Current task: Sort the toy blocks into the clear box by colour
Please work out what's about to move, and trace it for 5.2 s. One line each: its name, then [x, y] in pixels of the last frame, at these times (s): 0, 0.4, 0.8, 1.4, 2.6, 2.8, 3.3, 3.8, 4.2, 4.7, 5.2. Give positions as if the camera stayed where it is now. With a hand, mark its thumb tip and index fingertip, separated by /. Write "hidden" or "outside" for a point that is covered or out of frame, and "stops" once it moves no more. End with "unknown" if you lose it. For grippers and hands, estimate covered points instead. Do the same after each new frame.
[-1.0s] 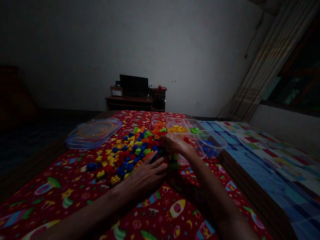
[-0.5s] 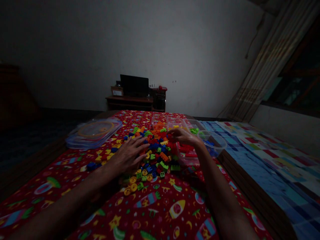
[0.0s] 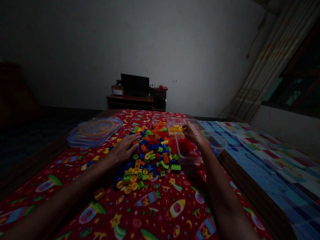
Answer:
red toy block: hidden hidden [157, 141] [183, 136] hidden hidden hidden hidden hidden hidden hidden
red toy block: hidden hidden hidden hidden hidden [172, 142] [187, 135] hidden hidden hidden hidden
left hand: [139, 144]/[141, 137] [140, 145]/[141, 140] [140, 146]/[142, 141] [140, 146]/[143, 142] [140, 146]/[143, 142] [140, 146]/[143, 142] [139, 146]/[143, 142] [131, 140]/[137, 135] [127, 147]/[132, 142] [134, 150]/[140, 147] [135, 151]/[135, 152]
right hand: [184, 132]/[181, 131] [156, 146]/[150, 145] [155, 149]/[156, 144] [183, 138]/[182, 137] [172, 149]/[170, 149] [174, 143]/[172, 145] [187, 135]/[185, 135] [148, 149]/[147, 147] [153, 143]/[151, 143] [142, 148]/[141, 145] [163, 129]/[160, 127]

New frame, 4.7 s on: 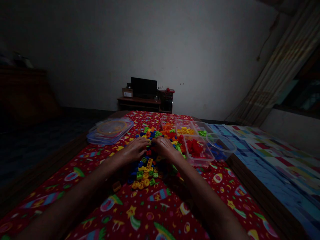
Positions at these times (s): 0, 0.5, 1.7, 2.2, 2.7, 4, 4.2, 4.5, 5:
orange toy block: hidden hidden hidden hidden [148, 143] [169, 129] [168, 117] hidden hidden
left hand: [145, 149]/[151, 146] [146, 149]/[146, 151] [140, 160]/[144, 146] [146, 152]/[150, 143] [149, 147]/[150, 141] [147, 147]/[151, 138] [146, 146]/[151, 138] [139, 140]/[143, 134] [130, 143]/[133, 140]
right hand: [153, 147]/[151, 144] [173, 130]/[170, 128] [149, 160]/[142, 154] [162, 148]/[155, 143] [162, 150]/[158, 147] [169, 128]/[167, 128] [171, 117]/[169, 117] [158, 125]/[157, 127] [147, 130]/[146, 127]

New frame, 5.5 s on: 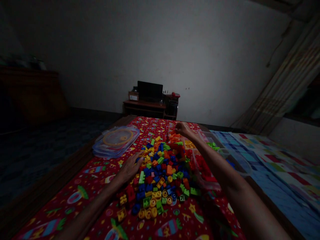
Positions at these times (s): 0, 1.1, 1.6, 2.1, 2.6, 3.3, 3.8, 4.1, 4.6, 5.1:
pile of mixed-colour toy blocks: [157, 176] [157, 176] [157, 176] [157, 176] [157, 176] [155, 178] [165, 176] [169, 175] [174, 170] [174, 170]
orange toy block: hidden [171, 141] [176, 132] hidden hidden hidden hidden hidden hidden hidden
long green toy block: hidden hidden hidden hidden hidden hidden hidden [172, 153] [167, 147] [177, 147]
left hand: [143, 158]/[145, 152] [129, 151]/[133, 150] [130, 152]/[133, 150] [130, 152]/[133, 150] [131, 153]/[134, 150] [150, 160]/[150, 152] [176, 161]/[179, 149] [171, 156]/[174, 143] [168, 148]/[169, 140] [173, 148]/[172, 146]
right hand: [177, 130]/[175, 131] [175, 143]/[171, 143] [181, 132]/[177, 131] [169, 132]/[166, 132] [149, 145]/[152, 145] [167, 156]/[162, 153] [189, 146]/[182, 142] [188, 148]/[180, 146] [183, 153]/[177, 151] [181, 151]/[179, 151]

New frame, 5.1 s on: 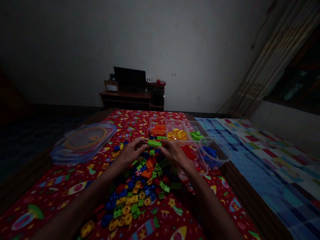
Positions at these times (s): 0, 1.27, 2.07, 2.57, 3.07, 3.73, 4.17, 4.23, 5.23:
long green toy block: [154, 143] [161, 144] [196, 130] hidden hidden hidden hidden hidden hidden
left hand: [149, 145]/[149, 143] [154, 149]/[154, 143] [139, 149]/[140, 145] [139, 145]/[140, 140] [142, 146]/[143, 140] [145, 147]/[146, 140] [146, 146]/[149, 143] [145, 146]/[148, 143] [138, 151]/[142, 145]
right hand: [159, 147]/[158, 147] [164, 146]/[164, 142] [192, 131]/[194, 130] [181, 127]/[182, 128] [178, 129]/[177, 126] [184, 122]/[182, 124] [156, 153]/[155, 150] [159, 151]/[161, 149] unknown

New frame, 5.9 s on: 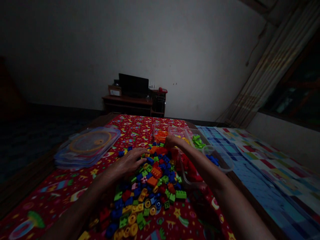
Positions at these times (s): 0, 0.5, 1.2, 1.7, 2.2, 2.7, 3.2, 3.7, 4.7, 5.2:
green toy block: [162, 145] [162, 145] [200, 134] hidden hidden hidden hidden hidden hidden hidden
blue toy block: hidden hidden hidden hidden hidden hidden [168, 142] [170, 140] [215, 157] hidden
left hand: [146, 158]/[149, 153] [143, 155]/[146, 152] [145, 157]/[148, 153] [143, 158]/[147, 154] [144, 160]/[147, 156] [144, 161]/[148, 157] [146, 162]/[149, 157] [148, 162]/[151, 160] stops
right hand: [165, 147]/[166, 145] [160, 144]/[160, 140] [201, 136]/[202, 135] unknown

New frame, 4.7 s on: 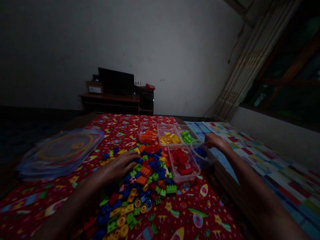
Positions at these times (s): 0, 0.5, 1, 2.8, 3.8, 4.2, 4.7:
small yellow toy block: hidden hidden hidden hidden [126, 156] [129, 154] [133, 151]
left hand: [137, 163]/[140, 159] [136, 163]/[140, 159] [136, 163]/[141, 159] [136, 149]/[138, 148] [128, 158]/[128, 156] [138, 155]/[139, 151] [137, 154]/[135, 154]
right hand: [208, 144]/[207, 146] [153, 139]/[151, 138] [158, 135]/[157, 136] [147, 151]/[148, 150] [141, 159]/[138, 155] [137, 163]/[133, 152] [141, 156]/[136, 151]

